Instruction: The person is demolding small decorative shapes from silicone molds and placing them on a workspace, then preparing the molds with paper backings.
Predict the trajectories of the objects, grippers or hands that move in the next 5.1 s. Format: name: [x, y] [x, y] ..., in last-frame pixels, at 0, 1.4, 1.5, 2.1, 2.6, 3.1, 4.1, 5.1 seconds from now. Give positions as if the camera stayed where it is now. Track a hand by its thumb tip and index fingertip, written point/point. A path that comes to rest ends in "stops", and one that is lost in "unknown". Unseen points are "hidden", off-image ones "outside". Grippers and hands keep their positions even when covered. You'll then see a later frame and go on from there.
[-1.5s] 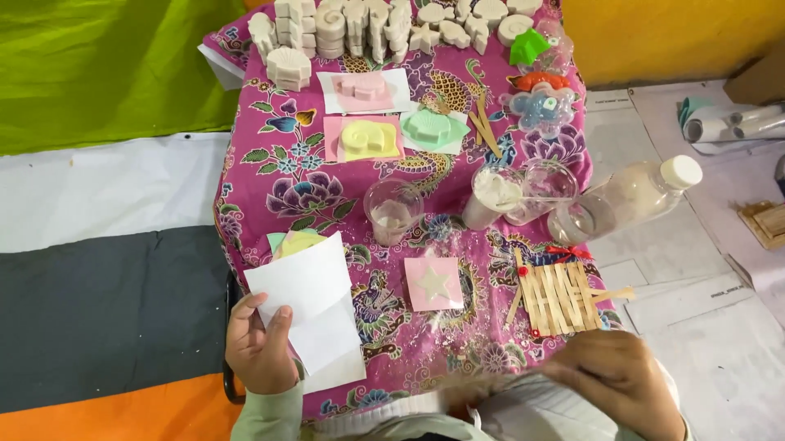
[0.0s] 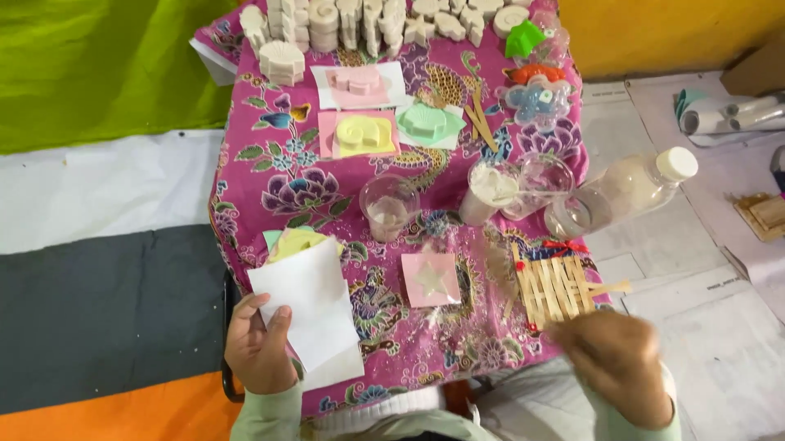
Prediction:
woven popsicle-stick fan: [493, 272] [475, 384] [491, 282] [538, 271] [533, 263] stops
white paper sheet: [302, 300] [310, 297] [308, 301] [405, 315] [504, 383] [456, 299] [439, 273] [435, 273]
left hand: [287, 314]/[271, 297] [290, 317]/[276, 300] [291, 318]/[275, 303] [398, 365]/[394, 371] [455, 419]/[454, 430] [417, 317]/[416, 292] [413, 301]/[404, 258] [410, 302]/[401, 258]
right hand: [544, 347]/[547, 347] [560, 358]/[554, 354] [583, 354]/[583, 352] [614, 317]/[608, 317] [549, 392]/[551, 343] [491, 317]/[491, 285] [479, 279]/[472, 253] [474, 279]/[468, 252]

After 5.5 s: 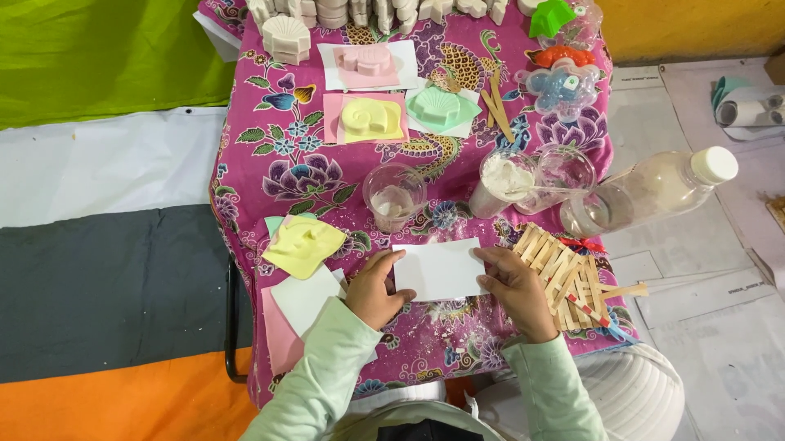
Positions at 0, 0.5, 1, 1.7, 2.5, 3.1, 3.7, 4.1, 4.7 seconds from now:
left hand: [411, 298]/[405, 253] [411, 299]/[404, 254] [414, 296]/[405, 255] [417, 292]/[429, 263] [441, 305]/[446, 260] [440, 300]/[446, 259] [427, 300]/[448, 260] [437, 305]/[444, 260] [435, 300]/[442, 258]
right hand: [480, 280]/[476, 251] [480, 280]/[475, 252] [478, 280]/[474, 254] [477, 281]/[474, 253] [477, 282]/[472, 252] [477, 279]/[472, 252] [514, 291]/[521, 268] [440, 316]/[454, 271] [442, 315]/[449, 273]

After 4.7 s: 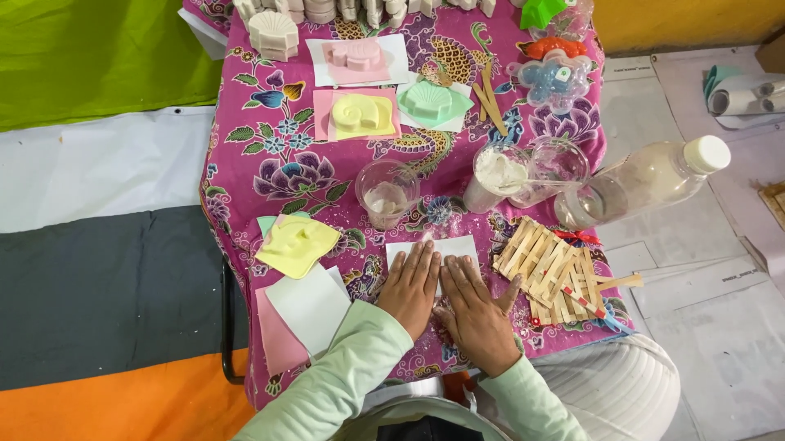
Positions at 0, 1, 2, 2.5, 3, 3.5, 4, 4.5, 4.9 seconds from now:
left hand: [431, 295]/[437, 253] [430, 294]/[437, 253] [422, 290]/[427, 256] [422, 290]/[426, 254] [423, 289]/[427, 254] [419, 294]/[420, 254] stops
right hand: [438, 310]/[444, 268] [436, 308]/[444, 267] [437, 307]/[436, 267] [436, 307]/[434, 267] [436, 306]/[434, 265] [437, 308]/[429, 263] stops

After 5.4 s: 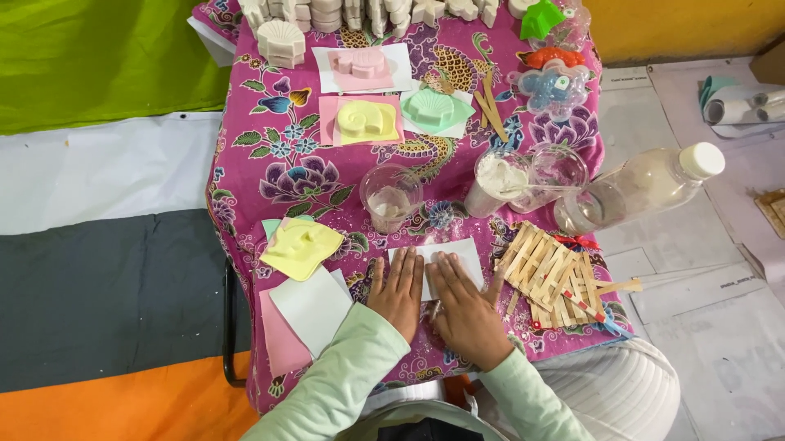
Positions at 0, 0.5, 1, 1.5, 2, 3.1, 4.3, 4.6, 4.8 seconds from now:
white paper sheet: [435, 269] [436, 269] [438, 271] [440, 269] [439, 270] [437, 286] [449, 299] stops
left hand: [416, 296]/[418, 258] [433, 295]/[437, 255] [434, 297]/[446, 259] [436, 297]/[447, 259] [436, 295]/[447, 260] [434, 310]/[444, 275] [451, 332]/[460, 290] [449, 334]/[458, 290] [458, 350]/[456, 291]
right hand: [441, 313]/[433, 263] [475, 336]/[462, 304] [463, 322]/[451, 296] [467, 324]/[458, 296] [465, 328]/[459, 294] [468, 335]/[456, 322] [472, 350]/[491, 350] [474, 347]/[489, 348] [476, 341]/[489, 349]

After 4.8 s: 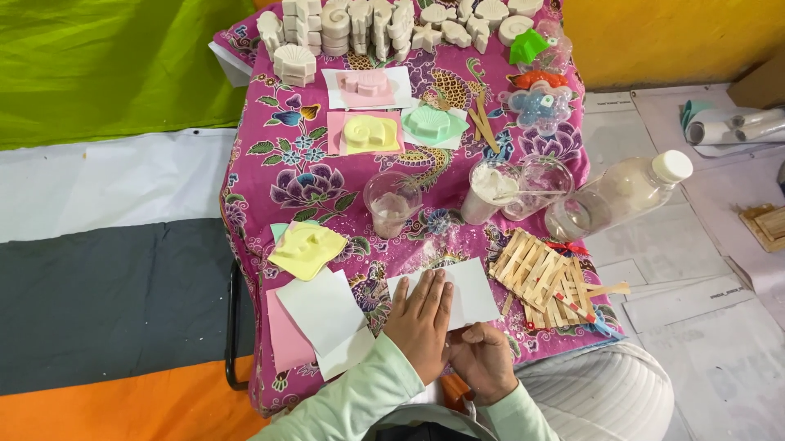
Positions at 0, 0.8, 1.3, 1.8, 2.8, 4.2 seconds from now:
white paper sheet: [442, 295] [438, 307] [430, 313] [433, 311] [435, 297] [439, 297]
left hand: [451, 342]/[448, 285] [393, 279]/[421, 280] [391, 282]/[418, 282] [382, 293]/[406, 292] [369, 292]/[396, 290] [368, 290]/[396, 285]
right hand: [468, 335]/[480, 342] [477, 332]/[459, 316] [467, 331]/[459, 322] [474, 310]/[453, 300] [408, 365]/[417, 278] [409, 365]/[412, 280]

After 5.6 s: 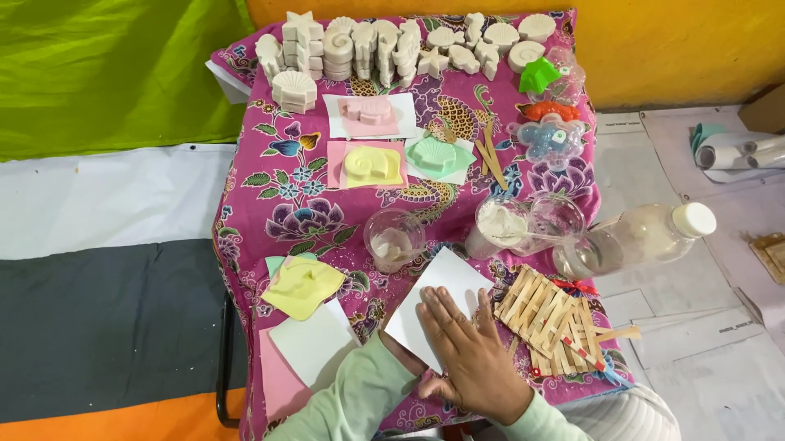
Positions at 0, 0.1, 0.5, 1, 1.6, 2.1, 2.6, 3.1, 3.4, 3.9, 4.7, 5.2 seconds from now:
white paper sheet: [439, 309] [438, 311] [438, 319] [433, 309] [451, 317] [456, 325] [451, 334] [447, 341] [444, 344] [451, 317] [452, 117] [454, 105]
pink starfish mold: hidden hidden hidden hidden [456, 316] [456, 326] [452, 336] [447, 345] [446, 348] [454, 321] [455, 117] [456, 106]
left hand: [370, 293]/[401, 285] [371, 294]/[401, 286] [401, 290]/[438, 279] [402, 299]/[443, 285] [469, 316]/[427, 281] [427, 326]/[385, 294] [425, 349]/[417, 316] [401, 331]/[408, 317] [399, 337]/[408, 323] [401, 313]/[410, 293] [427, 127]/[424, 124] [418, 110]/[410, 107]
right hand: [418, 391]/[421, 304] [412, 397]/[419, 308] [414, 402]/[418, 318] [430, 344]/[441, 288] [501, 322]/[461, 304] [516, 322]/[469, 308] [516, 325]/[465, 316] [507, 322]/[462, 323] [514, 327]/[467, 327] [507, 318]/[488, 313] [482, 77]/[473, 97] [482, 68]/[484, 83]

